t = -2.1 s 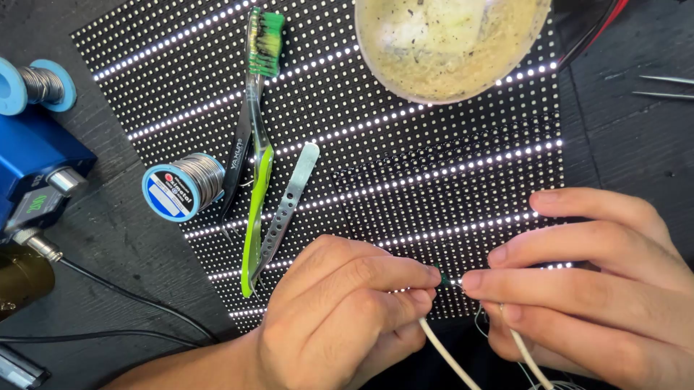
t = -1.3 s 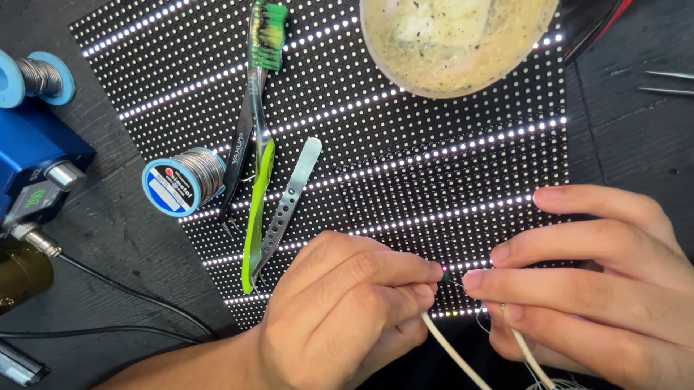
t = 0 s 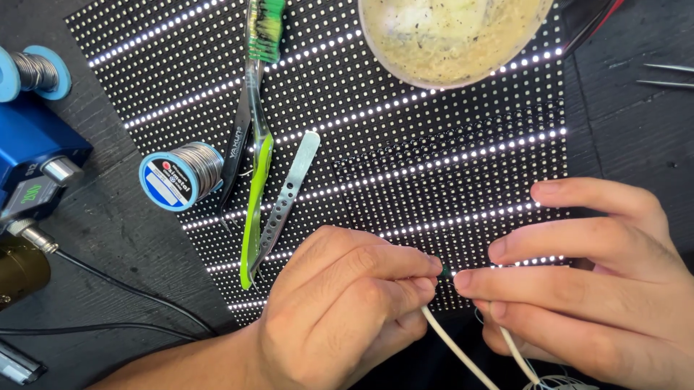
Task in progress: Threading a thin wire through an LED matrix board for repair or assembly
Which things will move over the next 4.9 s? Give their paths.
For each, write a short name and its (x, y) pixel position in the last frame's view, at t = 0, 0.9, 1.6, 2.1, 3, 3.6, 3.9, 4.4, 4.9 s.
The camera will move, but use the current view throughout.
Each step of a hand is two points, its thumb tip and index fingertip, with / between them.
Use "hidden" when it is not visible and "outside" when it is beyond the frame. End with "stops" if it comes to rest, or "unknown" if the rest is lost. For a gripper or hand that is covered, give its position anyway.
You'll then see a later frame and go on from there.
thin jumper wire with white-sleeved needle probes: (510, 347) (509, 353) (509, 352) (509, 353) (507, 354) (509, 355) (508, 355) (482, 321) (485, 310)
left hand: (433, 301)/(416, 297) (429, 303)/(419, 295) (430, 305)/(419, 297) (429, 305)/(419, 297) (433, 307)/(422, 299) (434, 301)/(424, 301) (435, 305)/(425, 301) (440, 312)/(424, 303) outside
right hand: (479, 321)/(492, 304) (479, 327)/(488, 305) (477, 326)/(485, 305) (477, 323)/(486, 305) (475, 319)/(481, 305) (479, 324)/(484, 304) (478, 323)/(483, 305) (488, 336)/(495, 306) (586, 372)/(631, 381)

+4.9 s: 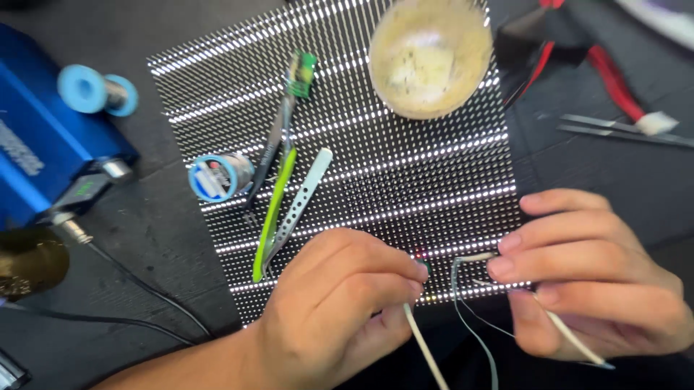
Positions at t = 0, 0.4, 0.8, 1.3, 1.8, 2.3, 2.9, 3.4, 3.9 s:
thin jumper wire with white-sleeved needle probes: (455, 290) (476, 295) (455, 36) (444, 143) stops
silver perforated curved tweezers: (299, 204) (299, 204) (299, 204) (311, 195) (321, 191) (360, 274) (413, 297) (428, 282) (425, 278)
left hand: (411, 282)/(412, 293) (243, 299)/(215, 305) (125, 167)/(136, 146) (301, 325)/(258, 318) (259, 303)/(289, 274) (397, 289)/(378, 260) (400, 277)/(393, 291) (413, 273)/(405, 256) (417, 263)/(406, 251)
right hand: (514, 294)/(540, 296) outside outside outside/(625, 352) outside/(456, 284) (438, 313)/(431, 218) (436, 282)/(424, 202) (444, 266)/(426, 202) (450, 261)/(427, 199)

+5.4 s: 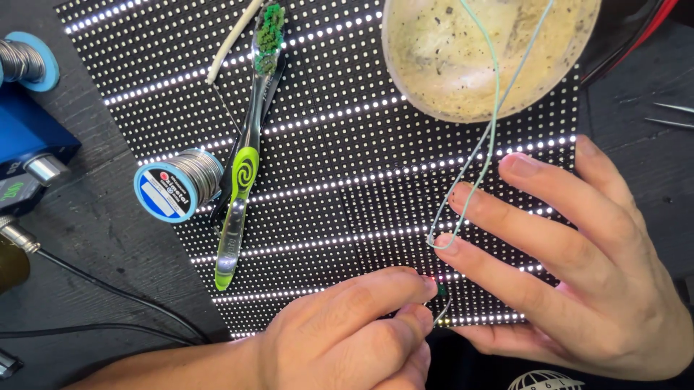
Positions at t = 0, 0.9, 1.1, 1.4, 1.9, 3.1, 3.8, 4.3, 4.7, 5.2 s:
thin jumper wire with white-sleeved needle probes: (490, 132) (490, 132) (490, 132) (490, 132) (490, 132) (490, 132) (490, 132) (462, 107) (513, 14) outside
silver perforated curved tweezers: (439, 315) (442, 316) (444, 316) (442, 316) (443, 317) (337, 368) (320, 159) (304, 183) stops
left hand: (428, 334)/(419, 324) (434, 340)/(424, 326) (434, 340)/(423, 333) (432, 333)/(418, 333) (434, 340)/(419, 336) outside/(380, 375) outside outside/(70, 387) (117, 286)/(130, 278) (150, 308)/(152, 274)
right hand: (467, 340)/(449, 241) (473, 341)/(453, 242) (465, 338)/(454, 243) (470, 339)/(450, 241) (474, 341)/(454, 242) (468, 371)/(455, 264) unknown

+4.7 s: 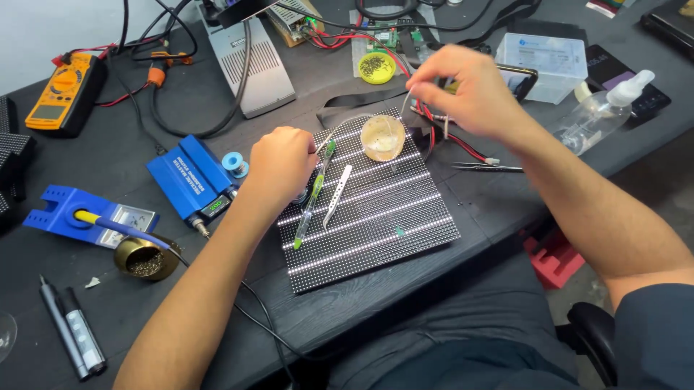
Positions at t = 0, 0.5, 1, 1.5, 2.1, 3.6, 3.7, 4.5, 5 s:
thin jumper wire with white-sleeved needle probes: (388, 128) (427, 121) (441, 128) (447, 122) (464, 228) (412, 261) (414, 259) (399, 269) (469, 248)
left hand: (308, 158)/(306, 164) (319, 154)/(317, 155) (291, 146)/(298, 144) (304, 51)/(308, 46) (355, 106)/(342, 98) (391, 171)/(391, 168) (390, 174)/(388, 168) (380, 175)/(377, 169) (393, 203)/(393, 203)
right hand: (413, 88)/(413, 86) (500, 46)/(496, 47) (581, 98)/(584, 101) (618, 139)/(618, 143) (640, 166)/(630, 210) (431, 198)/(434, 189) (428, 200)/(431, 189) (422, 197)/(414, 194) (414, 204)/(408, 194)

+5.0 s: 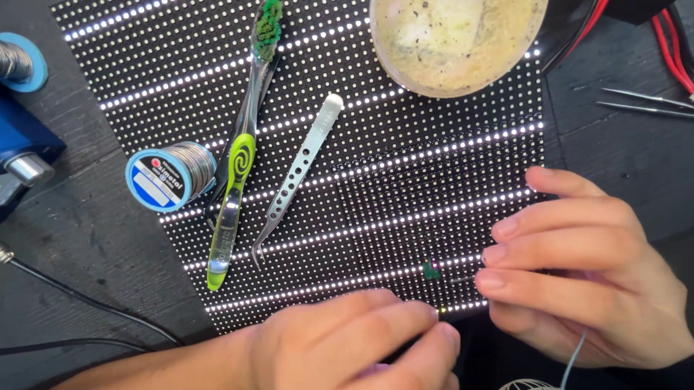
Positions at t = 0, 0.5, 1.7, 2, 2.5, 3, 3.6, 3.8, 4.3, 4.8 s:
thin jumper wire with white-sleeved needle probes: (573, 358) (433, 343) (460, 346) (446, 341) (465, 347) outside outside outside outside outside
left hand: (454, 375)/(447, 336) (436, 304)/(427, 294) (448, 290)/(432, 297) (444, 301)/(432, 298) (456, 311)/(446, 303) (479, 385)/outside outside outside outside (454, 366)/outside
right hand: (498, 314)/(490, 279) (501, 313)/(541, 303) (529, 348)/(592, 305) (531, 384)/(547, 359) (569, 381)/(565, 366) outside outside outside unknown

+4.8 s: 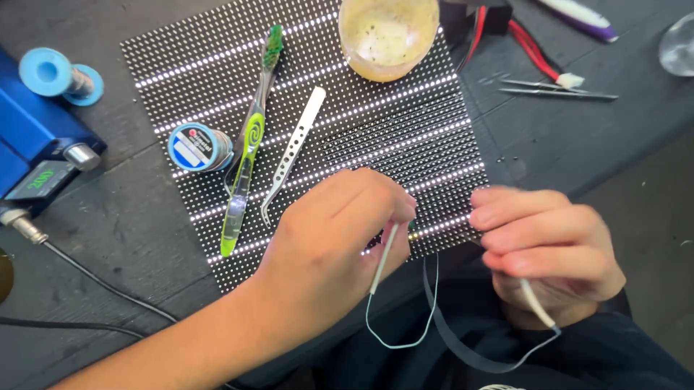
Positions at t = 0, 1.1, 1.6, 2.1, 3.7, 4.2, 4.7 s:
thin jumper wire with white-sleeved needle probes: (434, 303) (414, 251) (411, 244) (412, 239) stops
left hand: (397, 212)/(401, 217) (390, 181)/(395, 184) (395, 179)/(393, 183) (390, 175)/(390, 179) stops
right hand: (492, 262)/(516, 264) (427, 219)/(443, 213) (423, 222)/(438, 212) (425, 221)/(439, 211) (419, 221)/(435, 216) stops

